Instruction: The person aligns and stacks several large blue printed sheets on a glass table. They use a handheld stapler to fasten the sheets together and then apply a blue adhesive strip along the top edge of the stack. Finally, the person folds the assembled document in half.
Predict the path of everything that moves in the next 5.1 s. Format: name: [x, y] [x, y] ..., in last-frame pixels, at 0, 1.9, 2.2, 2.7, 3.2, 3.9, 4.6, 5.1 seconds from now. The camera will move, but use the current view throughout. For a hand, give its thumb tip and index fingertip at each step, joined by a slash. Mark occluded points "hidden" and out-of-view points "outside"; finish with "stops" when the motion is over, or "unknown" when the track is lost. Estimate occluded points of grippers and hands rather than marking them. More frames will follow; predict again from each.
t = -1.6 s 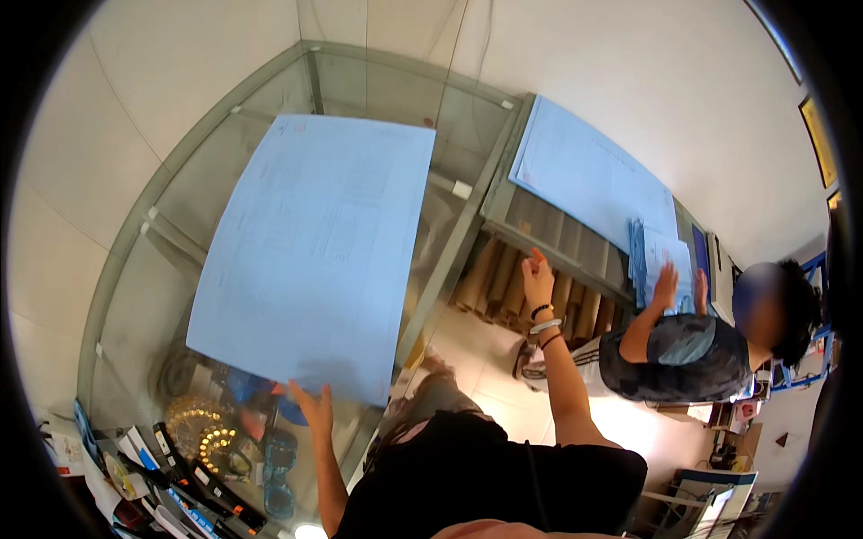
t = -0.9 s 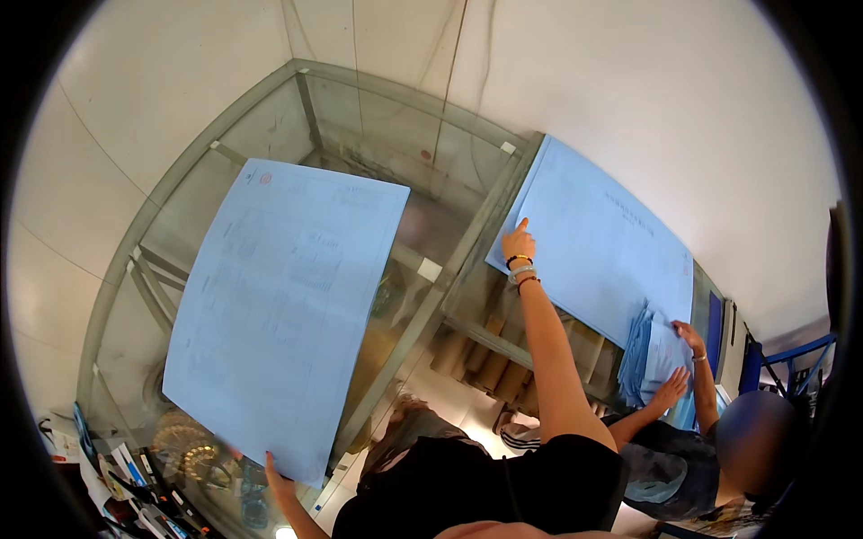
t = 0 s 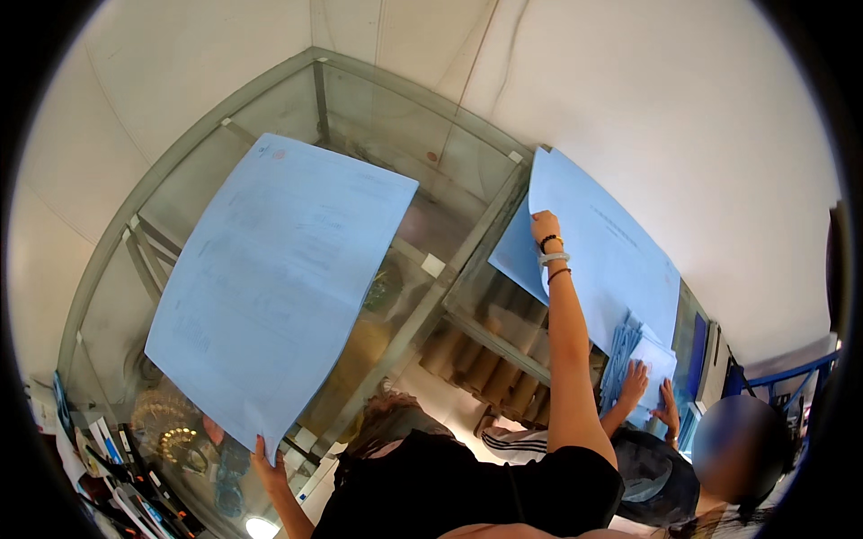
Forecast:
large blue sheets printed with tables: [276, 276] [194, 327] [213, 372] [245, 356] [361, 337] stops
large blue sheet with short title: [604, 249] [275, 472] [254, 482] [254, 482] hidden hidden hidden hidden
left hand: [258, 439]/[256, 435] [159, 478]/[156, 461] [220, 523]/[218, 518] [233, 495]/[227, 484] [279, 461]/[284, 452] [290, 458]/[284, 456] [281, 450]/[271, 449] [260, 423]/[263, 425]
right hand: [535, 219]/[531, 218] [296, 365]/[287, 370] [322, 275]/[316, 278] [305, 209]/[322, 211] [551, 346]/[549, 339] [529, 342]/[526, 344] [532, 351]/[530, 350] [533, 351]/[533, 356]

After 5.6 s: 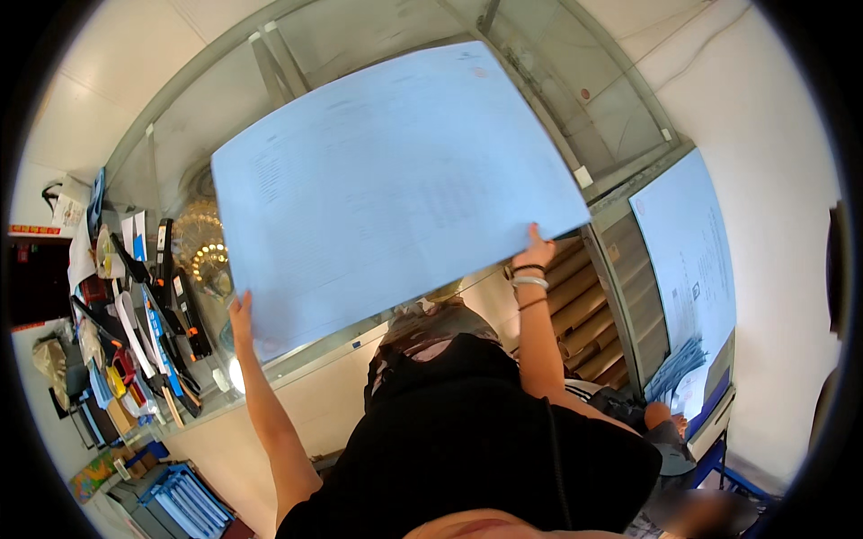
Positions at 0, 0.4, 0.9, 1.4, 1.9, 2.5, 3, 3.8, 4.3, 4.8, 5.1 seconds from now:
large blue sheets printed with tables: [391, 189] [357, 190] [357, 189] [358, 185] [378, 171] stops
large blue cover sheet with title and logo: [690, 256] [690, 256] [690, 256] [690, 256] [696, 247] [703, 253] [699, 242] [700, 216] [687, 201] [578, 159] [533, 162]
small curled blue paper scrap: hidden hidden hidden hidden hidden hidden [679, 317] [683, 289] [676, 270] [624, 260] [584, 253]
left hand: [248, 293]/[252, 294] [235, 312]/[238, 311] [234, 312]/[240, 316] [262, 281]/[233, 272] [395, 190]/[379, 166] [453, 224]/[443, 194] [460, 221]/[453, 194] unknown
right hand: [535, 223]/[538, 227] [501, 209]/[502, 222] [497, 211]/[496, 230] [591, 204]/[608, 208] [629, 187]/[653, 191] [633, 190]/[650, 184] [660, 197]/[661, 195] [640, 175]/[640, 172] [601, 136]/[604, 133] [422, 99]/[433, 103] [382, 145]/[384, 141]

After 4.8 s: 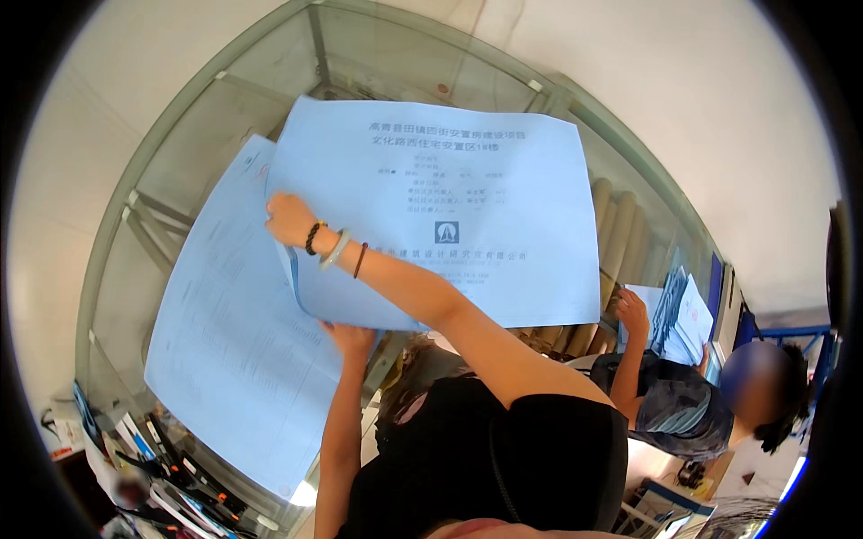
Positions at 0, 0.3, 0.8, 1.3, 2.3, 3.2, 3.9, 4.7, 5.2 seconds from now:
large blue cover sheet with title and logo: [438, 202] [395, 234] [402, 236] [414, 235] [398, 233] [199, 435] [239, 344] [246, 370] [246, 377]
small curled blue paper scrap: [521, 292] [475, 309] [404, 333] [617, 220] stops
left hand: [367, 315]/[349, 301] [374, 324]/[365, 308] [376, 343]/[371, 329] [385, 348]/[382, 334] [270, 366]/[266, 358] [162, 457]/[166, 454] [280, 477]/[282, 474] [262, 461]/[265, 473] [264, 469]/[266, 479]
right hand: [270, 225]/[281, 223] [259, 295]/[260, 286] [415, 335]/[415, 298] [637, 266]/[642, 266] [588, 204]/[573, 208] [364, 22]/[372, 20] [356, 144]/[364, 144] [426, 227]/[425, 225] [415, 227]/[427, 230]

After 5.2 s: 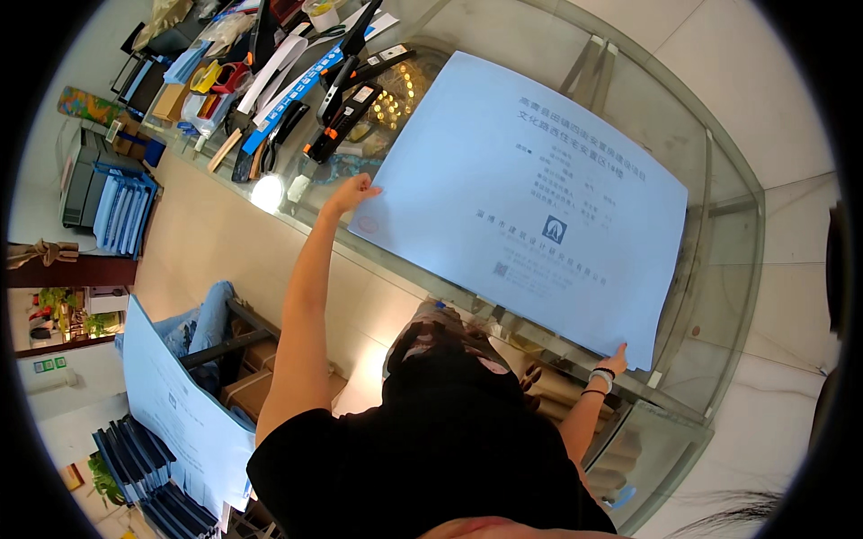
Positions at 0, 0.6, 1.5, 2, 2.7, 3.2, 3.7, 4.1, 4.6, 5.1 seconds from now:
large blue cover sheet with title and logo: [539, 202] [543, 198] [545, 204] [535, 205] [557, 236] [558, 244] [562, 225] [556, 228] [556, 222] [551, 213]
black heavy-duty stapler: [343, 124] [343, 124] [343, 124] [343, 124] [343, 124] [343, 124] [349, 123] [303, 132] stops
black heavy-duty stapler: [374, 67] [374, 67] [374, 67] [374, 67] [374, 67] [374, 67] [374, 67] [374, 67] [374, 52] [347, 180]
left hand: [380, 190]/[364, 191] [367, 204]/[364, 186] [357, 205]/[360, 184] [377, 171]/[377, 177] [413, 253]/[411, 240] [416, 256]/[406, 236] [337, 123]/[328, 102] [296, 123]/[287, 93] [375, 36]/[369, 20] [344, 172]/[368, 143]
right hand: [626, 342]/[619, 350] [625, 345]/[616, 346] [614, 353]/[604, 358] [588, 386]/[589, 386] [442, 333]/[433, 324] [436, 334]/[441, 328] [425, 294]/[430, 290] [422, 286]/[429, 285] [418, 275]/[428, 272] [419, 263]/[426, 262]

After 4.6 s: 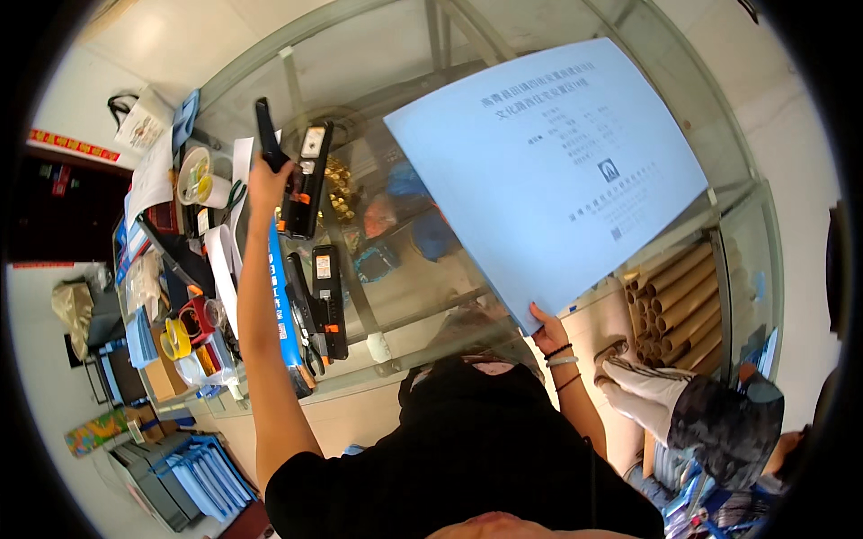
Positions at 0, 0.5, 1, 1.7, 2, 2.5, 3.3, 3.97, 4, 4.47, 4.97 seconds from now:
large blue cover sheet with title and logo: [560, 162] [553, 160] [555, 166] [559, 171] [559, 171] [559, 171] [559, 171] [553, 169] [553, 168] [562, 184] [565, 173]
black heavy-duty stapler: [302, 178] [433, 305] [484, 284] [492, 293] [500, 293] [497, 292] [531, 302] [479, 257] [477, 251] [445, 205] [424, 191]
left hand: [292, 164]/[269, 156] [436, 306]/[426, 263] [500, 287]/[496, 260] [494, 306]/[495, 274] [502, 299]/[497, 252] [560, 268]/[577, 246] [520, 307]/[515, 253] [489, 261]/[480, 240] [487, 255]/[477, 236] [455, 212]/[448, 192] [430, 198]/[427, 176]
right hand: [533, 305]/[532, 294] [533, 299]/[532, 291] [519, 307]/[520, 300] [569, 279]/[580, 260] [504, 245]/[512, 221] [512, 250]/[506, 212] [594, 240]/[606, 212] [501, 295]/[505, 267] [502, 296]/[506, 268] [530, 327]/[532, 299] [549, 325]/[557, 291]

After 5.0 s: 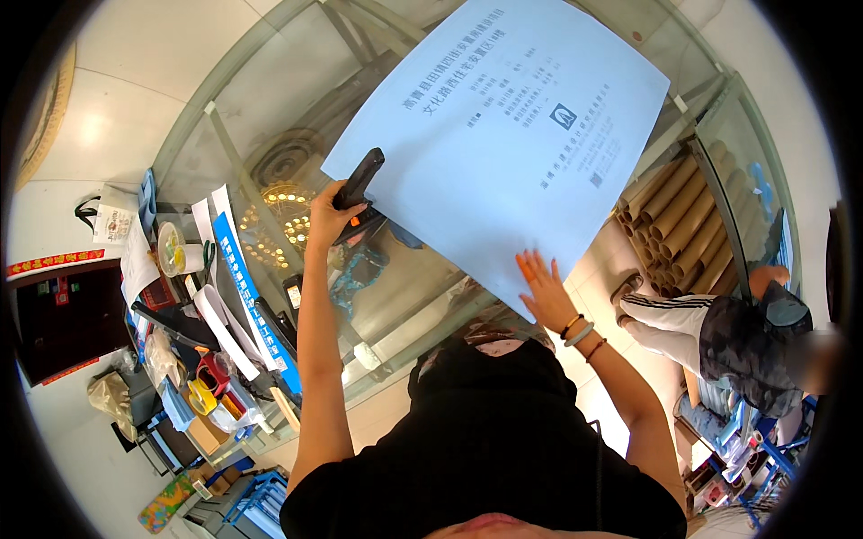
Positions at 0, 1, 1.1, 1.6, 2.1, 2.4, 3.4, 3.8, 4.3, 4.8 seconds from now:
large blue cover sheet with title and logo: [512, 135] [512, 135] [512, 135] [512, 135] [531, 120] [522, 113] [458, 114] stops
black heavy-duty stapler: [353, 202] [326, 189] [326, 194] [295, 203] [361, 211] [364, 262] [310, 301] stops
blue adhesive strip with white lettering: [251, 307] [251, 307] [251, 307] [251, 307] [251, 307] [251, 307] [251, 307] [263, 299] [251, 310] [210, 344]
left hand: [364, 205]/[355, 184] [436, 175]/[439, 154] [442, 175]/[442, 156] [416, 137]/[413, 93] [375, 210]/[359, 198] [369, 258]/[353, 254] [281, 329]/[264, 334] [280, 328]/[265, 332] [256, 333]/[253, 335] [213, 372]/[196, 361]
right hand: [524, 295]/[522, 258] [386, 175]/[382, 157] [385, 173]/[380, 155] [392, 74]/[384, 49] [594, 234]/[610, 229] [585, 249]/[574, 247] [461, 281]/[458, 291] [448, 178]/[447, 183] [439, 177]/[443, 177] [381, 226]/[373, 221]

